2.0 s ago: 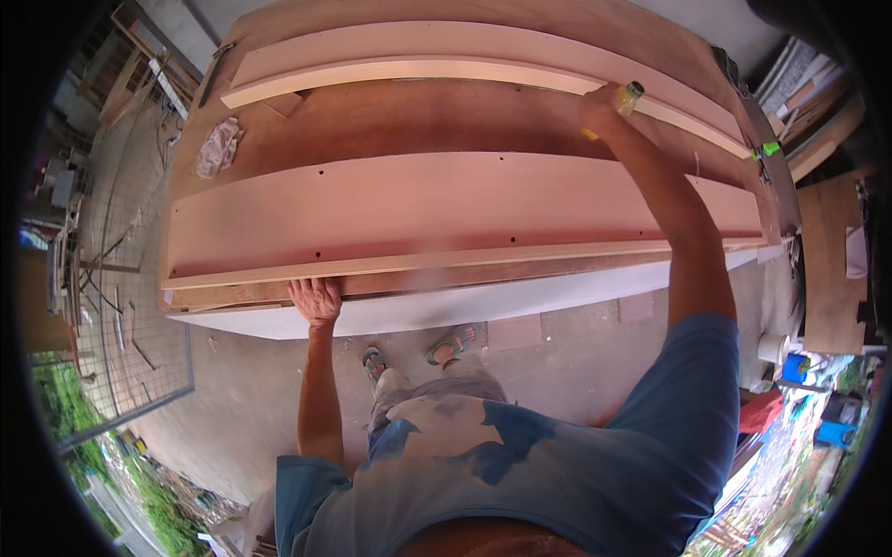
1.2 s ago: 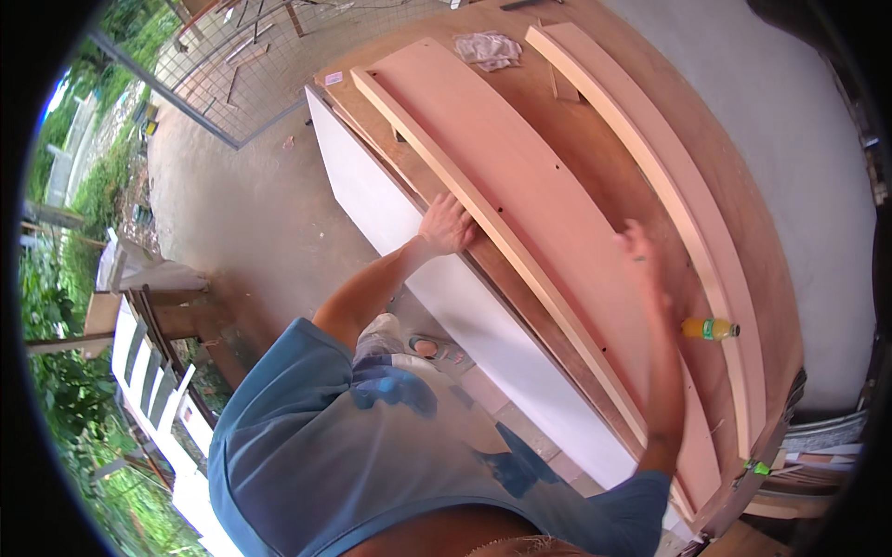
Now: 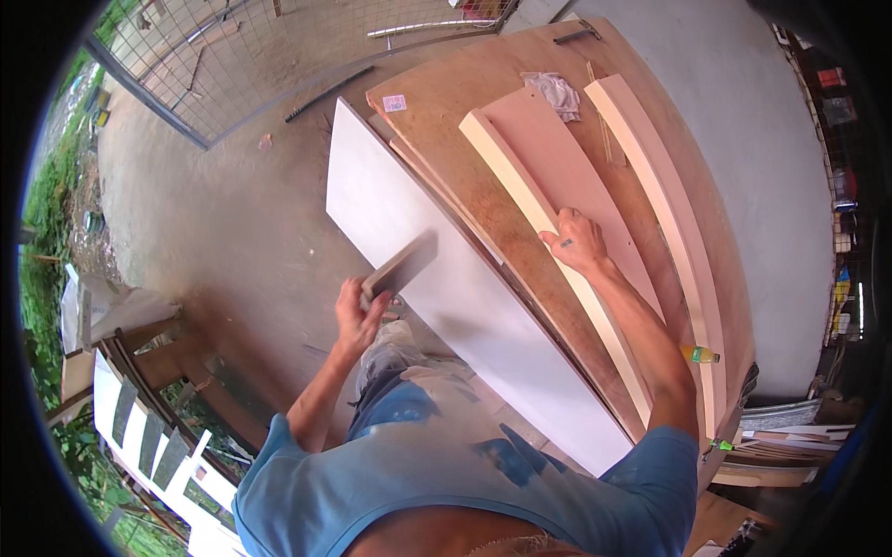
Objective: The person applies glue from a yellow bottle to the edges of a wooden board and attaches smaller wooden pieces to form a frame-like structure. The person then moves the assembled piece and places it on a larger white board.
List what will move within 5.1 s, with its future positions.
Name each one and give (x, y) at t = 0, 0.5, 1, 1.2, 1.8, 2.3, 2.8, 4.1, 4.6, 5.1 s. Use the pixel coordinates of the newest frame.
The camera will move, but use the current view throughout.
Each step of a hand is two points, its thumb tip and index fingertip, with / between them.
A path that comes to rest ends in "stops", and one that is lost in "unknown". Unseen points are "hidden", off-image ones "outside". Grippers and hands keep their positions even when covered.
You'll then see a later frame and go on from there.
wide wooden board with edge strip and holes: (585, 237) (612, 294) (612, 294) (612, 294) (612, 294) (612, 294) (663, 423) (675, 438) (690, 441) (681, 436)
short dark wooden block: (400, 267) (450, 323) (512, 458) (528, 508) (606, 522) (638, 514) (653, 499) (653, 500) (671, 469) (667, 474)
left hand: (384, 292)/(374, 282) (415, 326)/(414, 316) (504, 454)/(509, 444) (527, 495)/(529, 488) (607, 512)/(608, 508) (660, 488)/(673, 483) (662, 475)/(669, 468) (672, 483)/(677, 474) (685, 485)/(692, 477) (677, 481)/(682, 473)
right hand: (544, 235)/(563, 225) (521, 268)/(537, 250) outside outside (592, 536)/(603, 523) (626, 522)/(627, 515) (643, 507)/(643, 501) (642, 507)/(648, 504) (669, 467)/(673, 465) (665, 474)/(668, 471)

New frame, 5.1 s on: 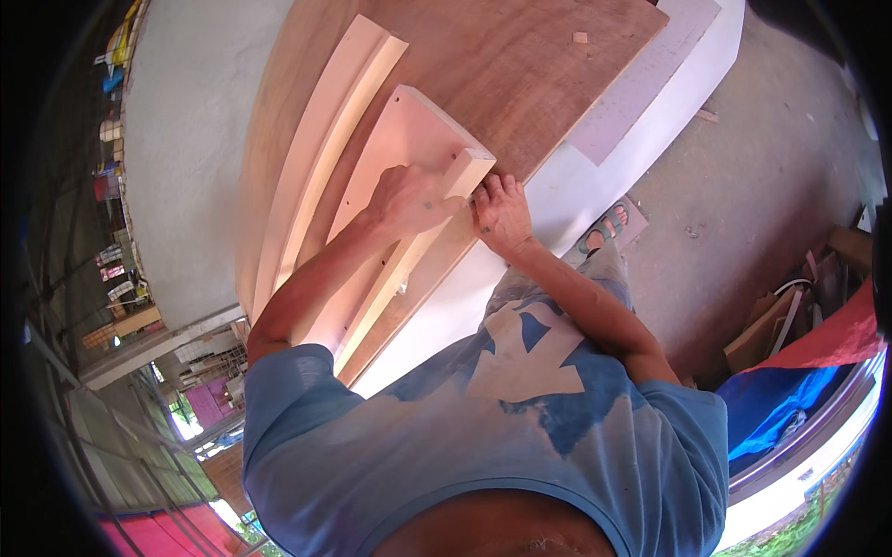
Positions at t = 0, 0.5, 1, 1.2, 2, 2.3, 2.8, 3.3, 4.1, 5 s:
yellow glue bottle with green label: (287, 317) (287, 317) (287, 317) (285, 311) (264, 299) (434, 335) (657, 268) (726, 235) (725, 107) (778, 195)
wide wooden board with edge strip and holes: (376, 223) (385, 236) (385, 240) (385, 240) (385, 240) (385, 240) (385, 240) (363, 220) (380, 257) (369, 277)
left hand: (457, 204)/(427, 198) (477, 203)/(464, 186) (312, 259)/(292, 274) (296, 304)/(292, 334) (267, 293)/(262, 298) (451, 337)/(424, 311) (485, 191)/(473, 144) (496, 165)/(475, 154) (424, 96)/(409, 96) (464, 137)/(450, 125)
right hand: (478, 202)/(478, 186) (486, 207)/(489, 194) (536, 198)/(536, 173) (650, 278)/(666, 268) (572, 302)/(579, 287) (470, 322)/(432, 321) (678, 255)/(655, 245) (739, 223)/(721, 217) (740, 118)/(723, 74) (807, 213)/(793, 143)

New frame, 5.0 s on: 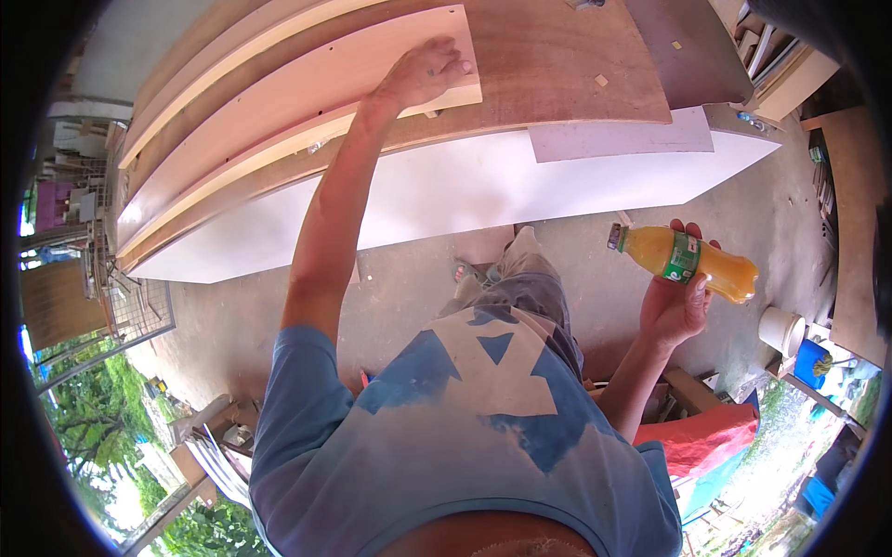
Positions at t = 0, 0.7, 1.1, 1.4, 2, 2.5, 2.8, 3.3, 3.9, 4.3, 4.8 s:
yellow glue bottle with green label: (684, 260) (727, 198) (742, 166) (748, 159) (757, 158) (758, 157) (755, 162) (769, 174) (766, 169) (764, 165) (762, 153)
wide wooden board with edge strip and holes: (279, 123) (292, 108) stops
left hand: (466, 66)/(459, 53) (488, 66)/(480, 41) (435, 127)/(449, 101) (442, 127)/(442, 102) (470, 100)/(470, 91) (459, 113)/(459, 111) (469, 112)/(450, 91) (452, 69)/(437, 62) (442, 86)/(434, 77) (442, 97)/(439, 87) (427, 82)/(429, 72)
right hand: (704, 283)/(716, 238) (739, 219)/(729, 191) (752, 185)/(738, 161) (758, 178)/(744, 151) (769, 167)/(753, 139) (766, 161)/(748, 133) (760, 173)/(747, 147) (778, 188)/(767, 161) unknown

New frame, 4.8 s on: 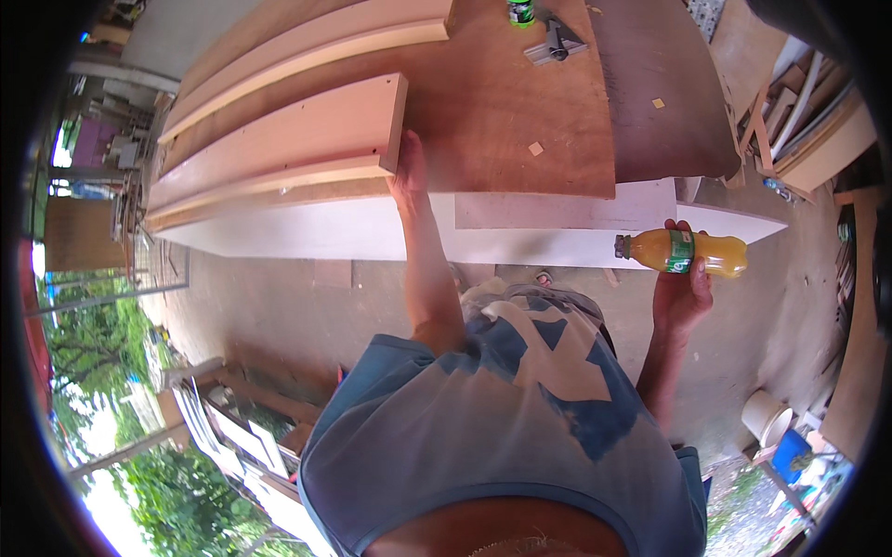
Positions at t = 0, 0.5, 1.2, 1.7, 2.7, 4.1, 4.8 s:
yellow glue bottle with green label: (683, 252) (682, 254) (698, 258) (711, 260) (719, 246) (717, 203) (496, 190)
left hand: (374, 144)/(378, 133) (372, 145)/(378, 137) (386, 142)/(387, 129) (382, 125)/(387, 117) (393, 110)/(393, 99) (434, 143)/(439, 140) (362, 176)/(349, 145)

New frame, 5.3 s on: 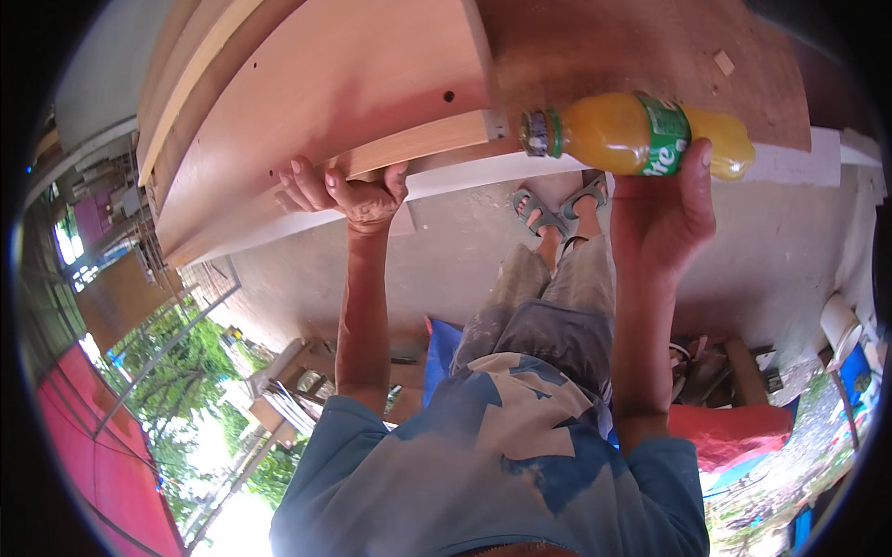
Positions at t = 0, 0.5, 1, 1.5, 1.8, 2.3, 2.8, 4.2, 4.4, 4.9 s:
yellow glue bottle with green label: (641, 138) (637, 135) (640, 118) (629, 132) (637, 123) (632, 144) (629, 119) (632, 55) (658, 99) (666, 102)
wide wooden board with edge strip and holes: (307, 111) (319, 118) (304, 130) (302, 140) (296, 134) (296, 133) (295, 128) (288, 128) (292, 128) (298, 127)
left hand: (411, 160)/(326, 169) (393, 179)/(320, 156) (331, 195)/(319, 166) (329, 199)/(319, 174) (327, 201)/(317, 174) (326, 198)/(315, 173) (327, 197)/(316, 172) (325, 194)/(317, 171) (316, 191)/(312, 167) (278, 174)/(282, 160)
right hand: (714, 150)/(691, 110) (681, 148)/(672, 109) (665, 131)/(665, 103) (657, 147)/(658, 102) (663, 132)/(661, 105) (649, 155)/(649, 122) (635, 128)/(638, 105) (624, 64)/(625, 45) (637, 121)/(656, 83) (723, 124)/(709, 93)

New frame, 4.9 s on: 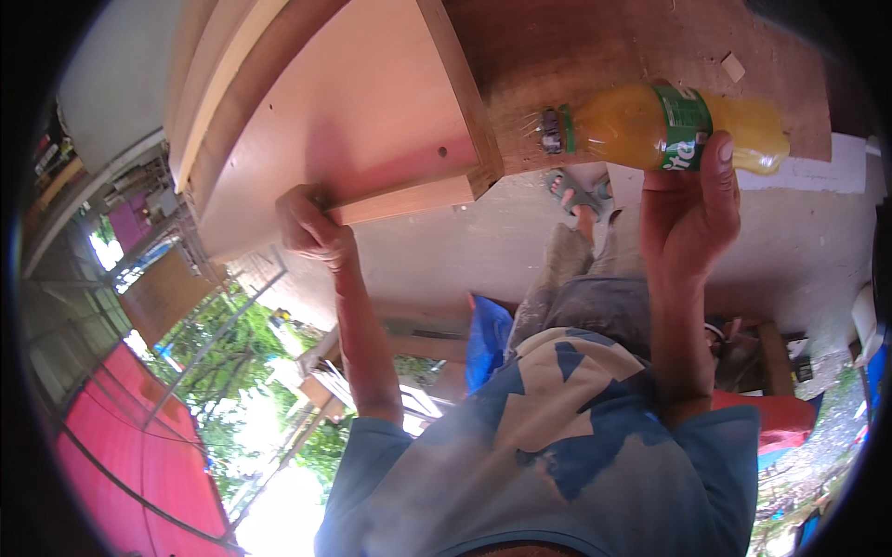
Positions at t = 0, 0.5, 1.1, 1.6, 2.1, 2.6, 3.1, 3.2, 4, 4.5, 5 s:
yellow glue bottle with green label: (663, 130) (687, 147) (637, 130) (621, 130) (623, 137) (629, 169) (629, 120) (623, 118) (605, 56) outside (605, 53)
wide wooden board with edge strip and holes: (328, 132) (324, 156) (329, 159) (340, 135) (333, 134) (333, 134) (330, 134) (331, 136) (325, 138) stops
left hand: (313, 201)/(315, 187) (304, 196)/(322, 185) (333, 189)/(321, 191) (313, 199)/(320, 196) (314, 197)/(313, 193) (320, 190)/(317, 195) (315, 194)/(316, 196) (312, 197)/(316, 197) (298, 202)/(320, 195) stops
right hand: (721, 155)/(713, 114) (750, 184)/(726, 95) (692, 143)/(671, 101) (629, 143)/(639, 109) (624, 156)/(634, 114) (620, 182)/(640, 134) (615, 123)/(618, 92) (608, 118)/(610, 91) (580, 59)/(583, 36) outside (576, 54)/(574, 30)

